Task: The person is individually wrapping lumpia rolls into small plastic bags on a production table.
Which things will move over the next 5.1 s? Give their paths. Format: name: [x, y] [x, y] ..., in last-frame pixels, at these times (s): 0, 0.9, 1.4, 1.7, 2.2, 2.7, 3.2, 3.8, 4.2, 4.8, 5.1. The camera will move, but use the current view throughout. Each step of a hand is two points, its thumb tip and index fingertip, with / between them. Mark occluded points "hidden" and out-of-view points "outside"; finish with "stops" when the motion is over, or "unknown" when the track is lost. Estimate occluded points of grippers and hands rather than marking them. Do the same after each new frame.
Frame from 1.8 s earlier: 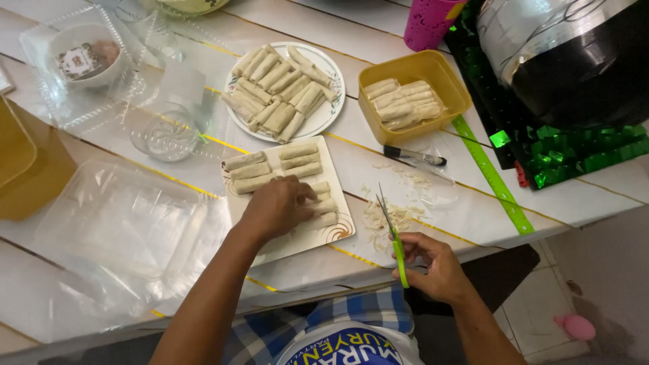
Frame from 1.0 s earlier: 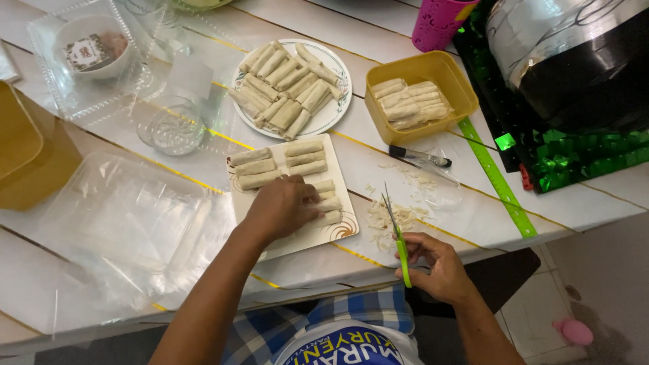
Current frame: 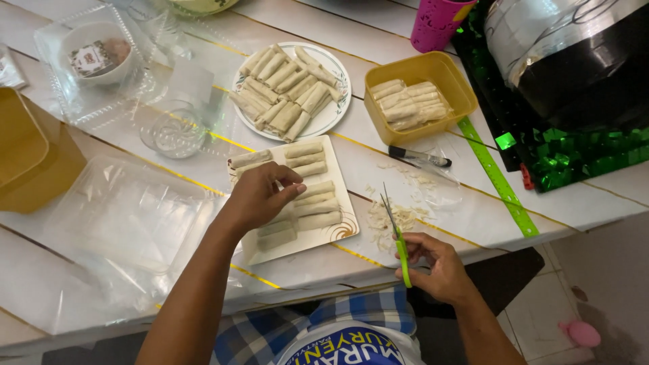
green-handled scissors: [399, 241] [398, 241] [403, 239] [403, 241] [408, 218] [404, 214] [418, 218] [412, 223] [422, 216] [415, 212] [411, 210]
pale lumpia roll: hidden hidden hidden [330, 202] [333, 220] [344, 229] [342, 229] [342, 230] [334, 232] [344, 238] [344, 239]
left hand: [303, 187]/[300, 188] [317, 210]/[314, 205] [329, 208]/[326, 187] [340, 211]/[342, 192] [340, 228]/[337, 214] [347, 236]/[347, 224] [345, 239]/[342, 224] [344, 233]/[349, 223] [332, 232]/[339, 224] [345, 240]/[350, 233] [343, 241]/[346, 235]
right hand: [395, 274]/[397, 240] [396, 274]/[397, 240] [400, 272]/[401, 239] [398, 274]/[401, 239] [412, 254]/[417, 215] [419, 242]/[416, 212] [413, 249]/[418, 220] [411, 254]/[414, 224] [436, 248]/[441, 221] [427, 239]/[435, 228] [428, 235]/[424, 224]

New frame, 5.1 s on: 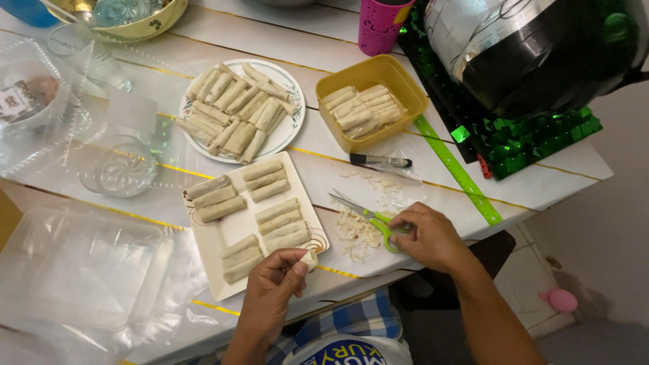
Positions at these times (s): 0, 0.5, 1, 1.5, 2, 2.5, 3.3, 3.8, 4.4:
pale lumpia roll: [306, 262] [316, 269] [310, 273] [306, 278] [307, 277] [316, 270] [307, 277] [279, 225] [287, 223]
left hand: [305, 264]/[309, 256] [316, 271]/[320, 263] [318, 278]/[317, 266] [318, 281]/[316, 268] [319, 279]/[317, 268] [313, 273]/[314, 269] [323, 283]/[317, 269] [283, 230]/[280, 216] [287, 226]/[286, 216]
right hand: [393, 241]/[389, 230] [329, 286]/[320, 241] [321, 284]/[316, 253] [321, 277]/[317, 267] [322, 276]/[315, 263] [328, 275]/[322, 255] [323, 270]/[318, 257] [337, 254]/[335, 231] [378, 248]/[380, 231]

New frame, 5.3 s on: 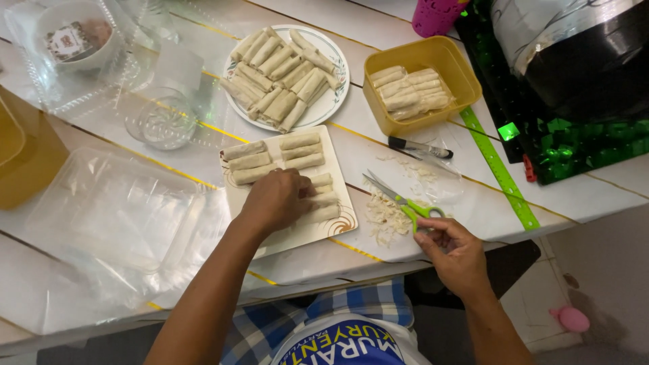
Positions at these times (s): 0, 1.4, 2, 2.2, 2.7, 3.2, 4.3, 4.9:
green-handled scissors: [407, 205] [407, 207] [409, 204] [418, 199] [413, 230] [409, 235] [395, 242] [395, 242]
pale lumpia roll: [314, 197] [319, 198] [335, 216] [341, 215] [353, 210] [358, 204] [361, 212] [362, 215]
left hand: [308, 208]/[309, 199] [322, 210]/[317, 195] [342, 221]/[345, 208] [346, 220]/[350, 210] [356, 213]/[359, 211] [367, 205]/[367, 205] [374, 214]/[376, 210] [375, 216]/[377, 213]
right hand: [416, 234]/[418, 220] [427, 230]/[425, 213] [428, 229]/[430, 205] [433, 232]/[437, 200] [421, 266]/[420, 232] [416, 272]/[413, 235] [410, 273]/[401, 239] [409, 275]/[401, 241]

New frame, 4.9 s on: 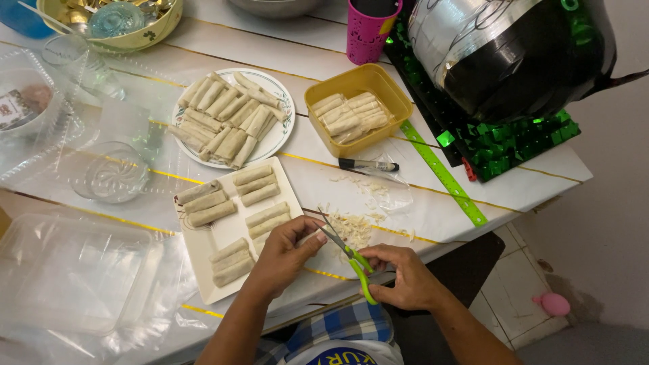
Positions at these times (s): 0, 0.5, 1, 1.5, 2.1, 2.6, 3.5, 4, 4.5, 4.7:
green-handled scissors: [354, 258] [354, 258] [355, 257] [354, 256] [360, 251] [362, 238] [361, 234] [357, 232] [328, 226] [345, 231]
pale lumpia roll: [312, 237] [315, 238] [315, 237] [315, 236] [312, 236] [302, 238] [274, 218] [266, 227] stops
left hand: [325, 236]/[327, 232] [329, 236]/[330, 237] [329, 236]/[329, 238] [328, 236]/[330, 238] [320, 234]/[324, 239] [312, 244]/[316, 228] [277, 231]/[279, 218] [257, 221]/[256, 207] [216, 242]/[222, 227] [233, 244]/[238, 229]
right hand: [368, 288]/[357, 255] [366, 289]/[358, 257] [368, 288]/[357, 258] [368, 286]/[358, 258] [364, 279]/[359, 257] [376, 267]/[371, 235] [383, 253]/[379, 234] [382, 254]/[372, 236] [330, 228]/[323, 221] [283, 225]/[272, 215]

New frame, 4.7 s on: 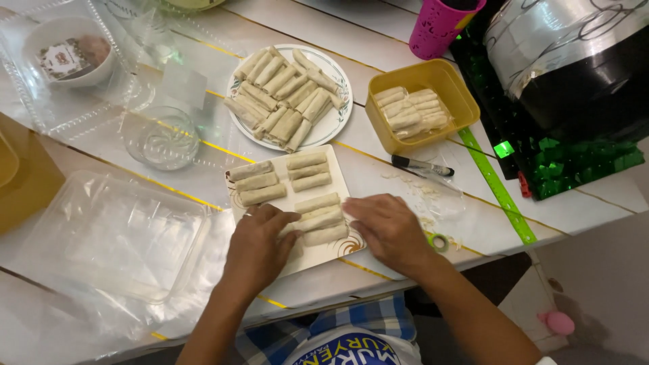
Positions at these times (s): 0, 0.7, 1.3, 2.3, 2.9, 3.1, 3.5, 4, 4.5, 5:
pale lumpia roll: [320, 219] [321, 216] [322, 205] [296, 202] [316, 206] [322, 203] [322, 205] [315, 207] stops
left hand: [294, 232]/[300, 218] [309, 229]/[310, 216] [306, 216]/[307, 207] [290, 219]/[288, 210] [300, 218]/[303, 209] [308, 216]/[311, 208] [308, 217]/[310, 206] [288, 246]/[286, 213] [265, 255]/[251, 235] [266, 264]/[251, 253]
right hand: [352, 221]/[343, 210] [336, 220]/[332, 217] [371, 238]/[369, 220] [380, 265]/[386, 243] [371, 254]/[370, 235] [380, 254]/[378, 235] [380, 246]/[377, 228] [347, 215]/[339, 200] [350, 210]/[349, 190] [353, 184]/[349, 163]

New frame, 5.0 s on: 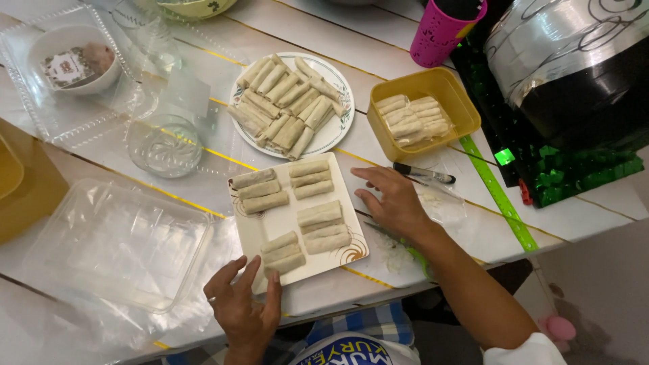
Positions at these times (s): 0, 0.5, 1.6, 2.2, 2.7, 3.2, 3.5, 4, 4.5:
pale lumpia roll: [319, 114] [319, 114] [311, 113] [311, 114] [314, 113] [311, 146] [315, 194] [321, 226] [323, 226]
right hand: [358, 191]/[354, 171] [353, 181]/[347, 166] [322, 114]/[314, 101] [321, 110]/[323, 108] [325, 105]/[325, 98] [320, 157]/[320, 154] [324, 206]/[320, 195] [323, 234]/[327, 218] [337, 234]/[345, 212]

